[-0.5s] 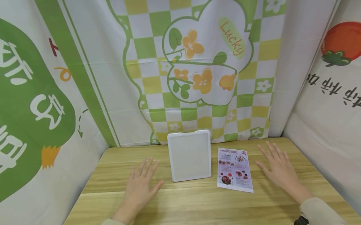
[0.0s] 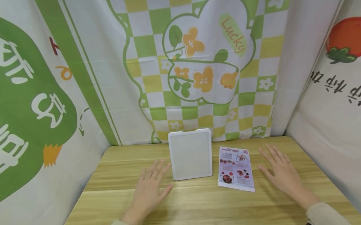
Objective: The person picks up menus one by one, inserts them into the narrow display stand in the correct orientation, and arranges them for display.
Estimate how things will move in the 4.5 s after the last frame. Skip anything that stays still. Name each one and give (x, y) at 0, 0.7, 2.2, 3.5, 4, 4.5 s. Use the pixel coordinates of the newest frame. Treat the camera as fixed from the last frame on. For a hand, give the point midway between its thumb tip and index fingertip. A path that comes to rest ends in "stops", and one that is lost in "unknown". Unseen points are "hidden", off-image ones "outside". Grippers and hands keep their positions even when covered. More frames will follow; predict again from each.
printed paper menu: (235, 167) (235, 167) (235, 167) (235, 167) (237, 172) (238, 176)
left hand: (167, 173) (180, 179) (203, 181) (217, 180) (220, 181) (224, 185)
right hand: (252, 156) (249, 163) (243, 174) (240, 177) (243, 181) (246, 185)

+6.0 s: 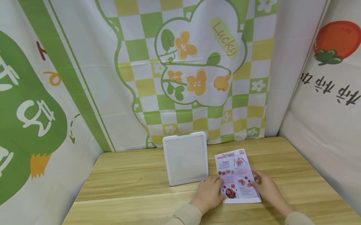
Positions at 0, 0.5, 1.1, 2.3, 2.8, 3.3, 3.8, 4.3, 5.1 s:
printed paper menu: (236, 176) (237, 174) (238, 172) (212, 167) (200, 160) (195, 146) (188, 131) (185, 121) (178, 106)
left hand: (218, 185) (215, 177) (214, 175) (189, 174) (178, 168) (172, 155) (167, 141) (164, 130) (158, 116)
right hand: (245, 174) (247, 175) (248, 175) (224, 167) (213, 162) (207, 150) (203, 134) (199, 121) (193, 107)

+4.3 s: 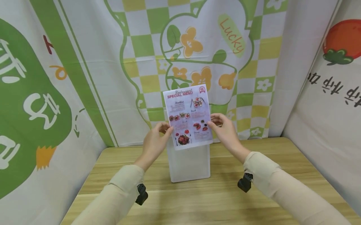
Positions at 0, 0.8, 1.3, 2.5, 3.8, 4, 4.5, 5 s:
printed paper menu: (189, 119) (182, 103) (179, 103) (183, 114) (185, 130) (186, 133) (187, 137) (188, 142)
left hand: (167, 127) (162, 113) (160, 113) (162, 122) (162, 121) (163, 119) (164, 122) (165, 122)
right hand: (203, 119) (197, 105) (194, 104) (195, 116) (195, 117) (196, 120) (196, 116) (197, 117)

